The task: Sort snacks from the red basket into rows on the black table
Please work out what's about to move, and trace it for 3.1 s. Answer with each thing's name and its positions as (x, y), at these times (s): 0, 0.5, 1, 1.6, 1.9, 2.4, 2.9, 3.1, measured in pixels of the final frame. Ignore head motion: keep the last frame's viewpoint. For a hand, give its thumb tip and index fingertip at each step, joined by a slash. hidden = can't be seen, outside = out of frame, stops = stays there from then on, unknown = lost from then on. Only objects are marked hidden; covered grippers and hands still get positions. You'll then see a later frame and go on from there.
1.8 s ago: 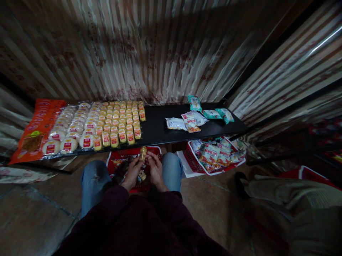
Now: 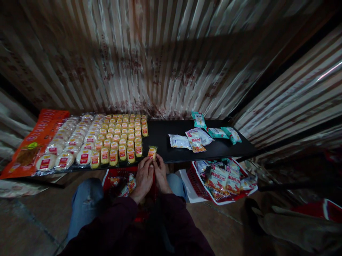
yellow wrapped cake with red label: (152, 153) (150, 140) (146, 134) (146, 135) stops
left hand: (151, 166)/(154, 160) (152, 151)/(153, 144) (152, 145)/(152, 139) (152, 144)/(150, 140) (152, 144)/(150, 139) (154, 146)/(151, 141) (153, 167)/(154, 162) (147, 188)/(149, 183)
right hand: (153, 160)/(155, 155) (151, 145)/(152, 142) (149, 141)/(149, 137) (150, 143)/(148, 138) (150, 141)/(150, 134) (151, 144)/(151, 137) (150, 163)/(146, 157) (144, 183)/(141, 176)

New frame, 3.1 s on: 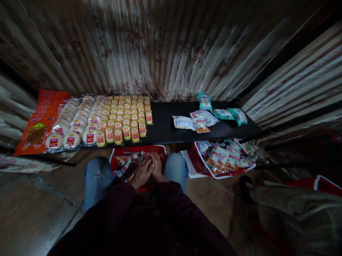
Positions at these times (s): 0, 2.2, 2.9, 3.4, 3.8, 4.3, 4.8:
yellow wrapped cake with red label: hidden (140, 166) (143, 162) (142, 160) (141, 162) (138, 163) (138, 164)
left hand: (152, 164)/(154, 160) (136, 172)/(137, 169) (141, 167)/(140, 163) (142, 166)/(140, 162) (141, 167)/(139, 163) (139, 167)/(139, 164) (136, 167)/(137, 165)
right hand: (149, 161)/(145, 155) (140, 163)/(140, 164) (145, 166)/(146, 160) (144, 166)/(145, 159) (145, 165)/(144, 161) stops

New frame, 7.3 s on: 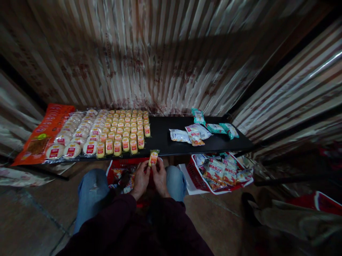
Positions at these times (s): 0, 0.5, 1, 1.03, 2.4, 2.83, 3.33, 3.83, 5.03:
yellow wrapped cake with red label: (153, 158) (155, 144) (151, 137) (151, 136) (149, 134) stops
left hand: (148, 168)/(150, 163) (150, 159)/(152, 149) (150, 153)/(152, 144) (150, 153)/(152, 143) (150, 152)/(151, 141) (152, 151)/(151, 140) (151, 150)/(150, 138) (152, 154)/(151, 144) (137, 192)/(138, 188)
right hand: (154, 163)/(155, 157) (155, 149)/(156, 144) (153, 142)/(153, 137) (153, 142)/(153, 137) (151, 137)/(151, 132) (150, 137)/(151, 133) (150, 138)/(150, 133) (153, 143)/(152, 139) (134, 187)/(137, 190)

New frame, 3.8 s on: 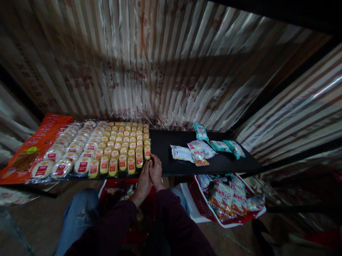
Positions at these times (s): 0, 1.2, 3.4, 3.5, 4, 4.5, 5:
yellow wrapped cake with red label: hidden (128, 212) (129, 208) (130, 207) (134, 200) (138, 196) (138, 195)
left hand: (151, 174)/(150, 162) (131, 221)/(133, 215) (124, 208)/(122, 205) (125, 208)/(123, 206) (132, 207)/(130, 203) (136, 206)/(134, 201) (137, 205)/(135, 200)
right hand: (152, 162)/(151, 156) (128, 214)/(131, 219) (136, 203)/(134, 208) (136, 201)/(135, 205) (138, 202)/(138, 199) (142, 200)/(142, 198) (141, 202)/(142, 196)

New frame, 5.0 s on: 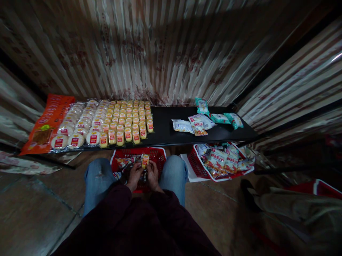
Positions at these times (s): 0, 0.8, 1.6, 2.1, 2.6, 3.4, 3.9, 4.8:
yellow wrapped cake with red label: (145, 161) (152, 155) (155, 148) (156, 140) (154, 133) (151, 130) stops
left hand: (144, 167)/(142, 164) (149, 163)/(149, 160) (152, 158)/(152, 152) (152, 154)/(153, 146) (152, 147)/(152, 139) (151, 140)/(153, 135) (151, 139)/(153, 134) (151, 142)/(153, 133)
right hand: (147, 165)/(148, 162) (153, 161)/(154, 155) (157, 154)/(157, 149) (158, 145)/(159, 142) (157, 138)/(156, 135) (154, 136)/(154, 132) (154, 135)/(155, 132) (158, 123)/(155, 121)

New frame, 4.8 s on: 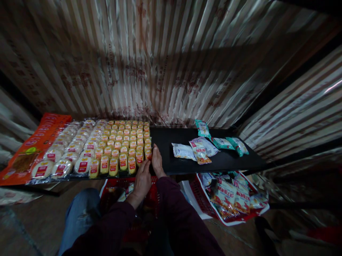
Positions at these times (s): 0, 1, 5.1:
left hand: (147, 172)/(151, 161) (147, 167)/(151, 156) (135, 213)/(135, 211)
right hand: (156, 148)/(153, 144) (155, 137)/(150, 134) unknown

